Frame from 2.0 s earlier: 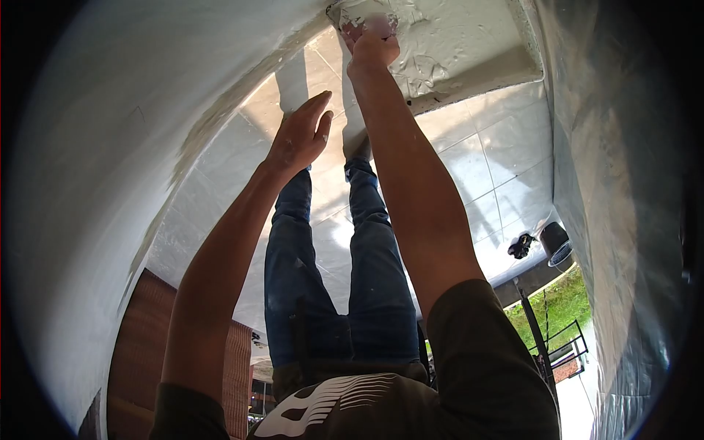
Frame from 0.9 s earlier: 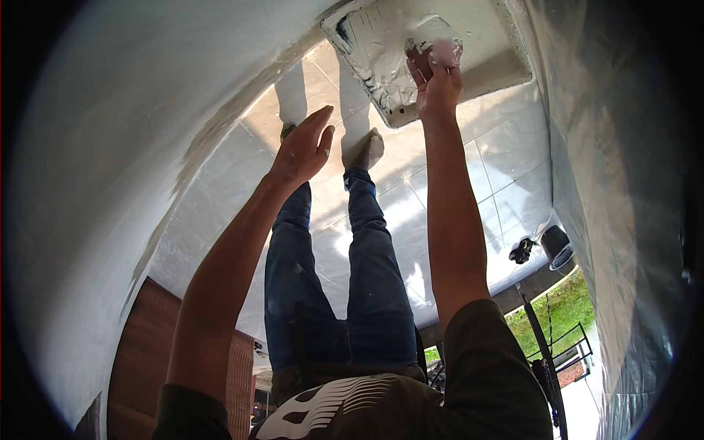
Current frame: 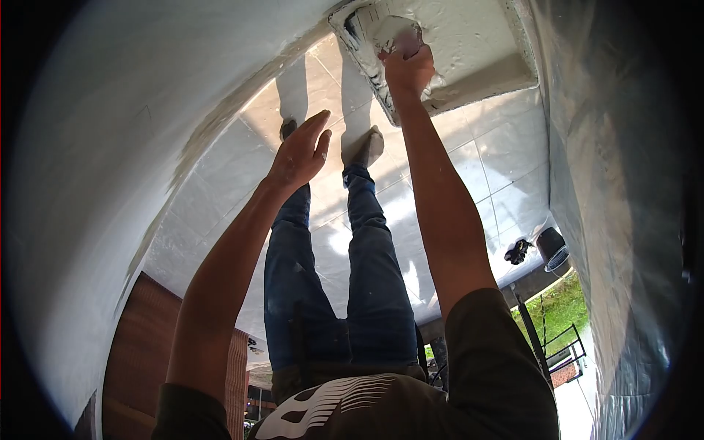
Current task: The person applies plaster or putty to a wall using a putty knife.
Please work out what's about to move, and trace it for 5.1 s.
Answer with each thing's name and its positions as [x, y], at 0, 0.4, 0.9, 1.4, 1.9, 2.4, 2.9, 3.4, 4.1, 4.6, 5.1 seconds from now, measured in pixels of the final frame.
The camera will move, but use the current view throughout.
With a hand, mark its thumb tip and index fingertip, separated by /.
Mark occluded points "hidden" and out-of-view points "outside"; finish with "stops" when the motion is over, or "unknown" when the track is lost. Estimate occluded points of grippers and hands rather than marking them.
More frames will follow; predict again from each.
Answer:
pink plastic putty scraper: [400, 37] [380, 43] [365, 28] [410, 18] [492, 40] hidden hidden hidden hidden hidden hidden
left hand: [328, 132]/[327, 113] [333, 134]/[332, 115] [331, 137]/[330, 117] [330, 139]/[329, 120] [344, 132]/[344, 106] [402, 164]/[394, 65] unknown
right hand: [399, 49]/[406, 50] [380, 52]/[385, 54] [363, 40]/[369, 29] [409, 22]/[409, 16] [492, 64]/[496, 55] unknown

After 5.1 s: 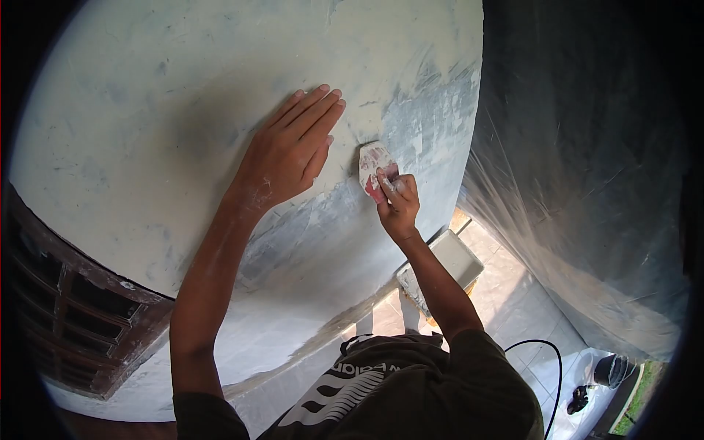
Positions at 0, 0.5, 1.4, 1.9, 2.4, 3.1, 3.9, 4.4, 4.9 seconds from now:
pink plastic putty scraper: [377, 170] [368, 182] [362, 168] [350, 166] [369, 149] [358, 183] [376, 172] [362, 197] [343, 212]
right hand: [378, 187]/[375, 166] [371, 199]/[366, 178] [362, 190]/[359, 170] [349, 189]/[348, 167] [366, 173]/[372, 152] [352, 201]/[357, 179] [366, 196]/[376, 174] [355, 215]/[363, 192] [340, 227]/[346, 205]

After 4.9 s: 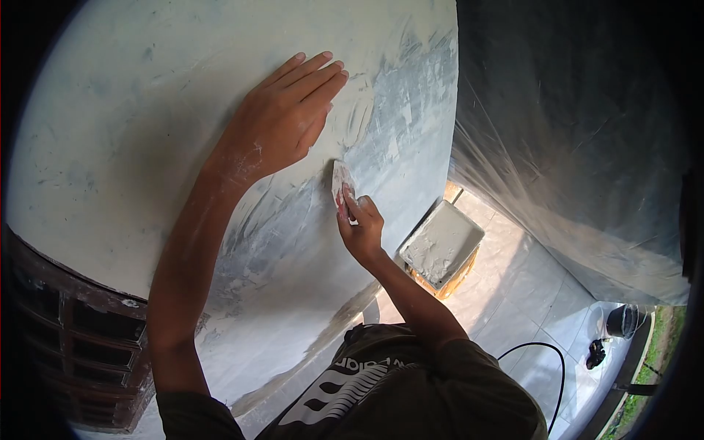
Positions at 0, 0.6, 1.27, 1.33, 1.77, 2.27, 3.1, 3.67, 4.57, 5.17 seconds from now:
pink plastic putty scraper: [343, 188] [352, 164] [325, 189] [346, 177] [365, 105] [325, 183] [359, 127] [361, 132] [358, 183] [365, 125]
left hand: [318, 101]/[342, 76] [312, 100]/[336, 76] [296, 106]/[323, 81] [294, 107]/[320, 82] [301, 107]/[325, 82] unknown
right hand: [343, 205]/[346, 180] [347, 189]/[353, 161] [330, 216]/[329, 190] [348, 199]/[348, 174] [362, 129]/[366, 110] [329, 208]/[326, 181] [354, 159]/[360, 133] [355, 157]/[361, 132] [361, 205]/[360, 179] [370, 147]/[363, 121]

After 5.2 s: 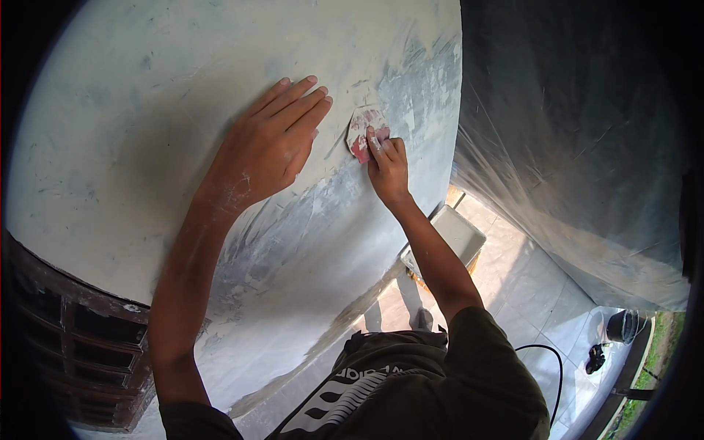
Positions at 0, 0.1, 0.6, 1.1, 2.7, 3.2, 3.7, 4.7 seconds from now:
pink plastic putty scraper: [367, 132] [366, 149] [357, 154] [357, 150] [352, 137] [357, 146] [340, 211] [453, 213]
right hand: [373, 155]/[366, 129] [372, 171]/[365, 145] [365, 174]/[355, 148] [364, 171]/[358, 144] [348, 167]/[355, 139] [355, 177]/[359, 148] [340, 231]/[333, 221] [459, 226]/[455, 218]

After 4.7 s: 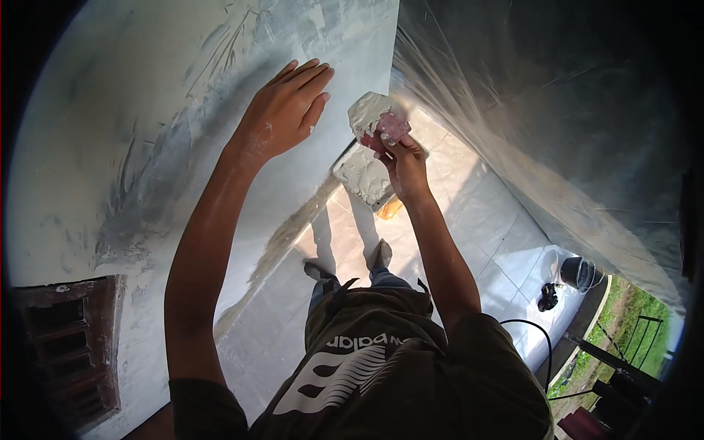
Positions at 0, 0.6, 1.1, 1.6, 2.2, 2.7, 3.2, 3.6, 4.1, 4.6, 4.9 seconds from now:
pink plastic putty scraper: [377, 121] [390, 170] [391, 185] [399, 198] [414, 189] [404, 182] [396, 183] [390, 190] [377, 196] [375, 180] [375, 176]
left hand: [321, 95]/[330, 72] [346, 172]/[347, 159] [360, 195]/[358, 186] [369, 211]/[365, 202] [368, 217]/[366, 210] [366, 216]/[363, 208] [362, 220]/[359, 211] [360, 220]/[357, 211] [358, 219]/[355, 212] [353, 217]/[350, 210] [350, 216]/[347, 209]
right hand: [384, 137]/[381, 127] [394, 178]/[391, 176] [398, 191]/[396, 188] [404, 204]/[403, 203] [416, 193]/[416, 192] [415, 180]/[409, 177] [402, 178]/[396, 179] [394, 184]/[393, 184] [386, 190]/[383, 191] [378, 180]/[377, 179] [376, 176]/[375, 177]

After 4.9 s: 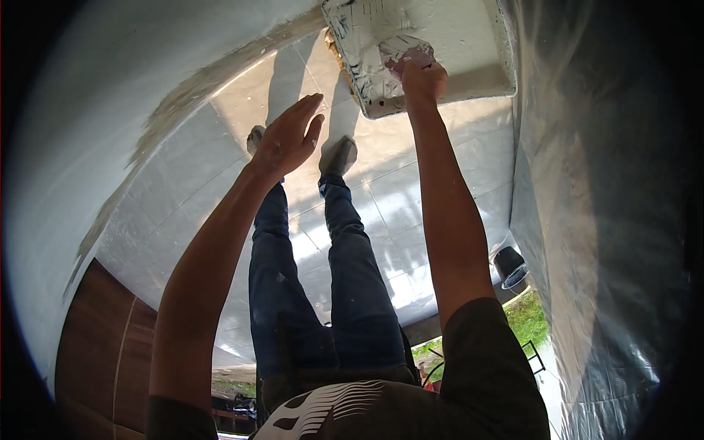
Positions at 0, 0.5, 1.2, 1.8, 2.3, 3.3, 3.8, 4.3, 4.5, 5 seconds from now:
pink plastic putty scraper: [406, 57] [386, 37] [368, 21] [411, 12] [499, 25] hidden hidden hidden hidden hidden
right hand: [410, 60]/[404, 58] [386, 42]/[385, 44] [367, 23]/[364, 20] [408, 15]/[418, 16] [494, 34]/[497, 26] unknown

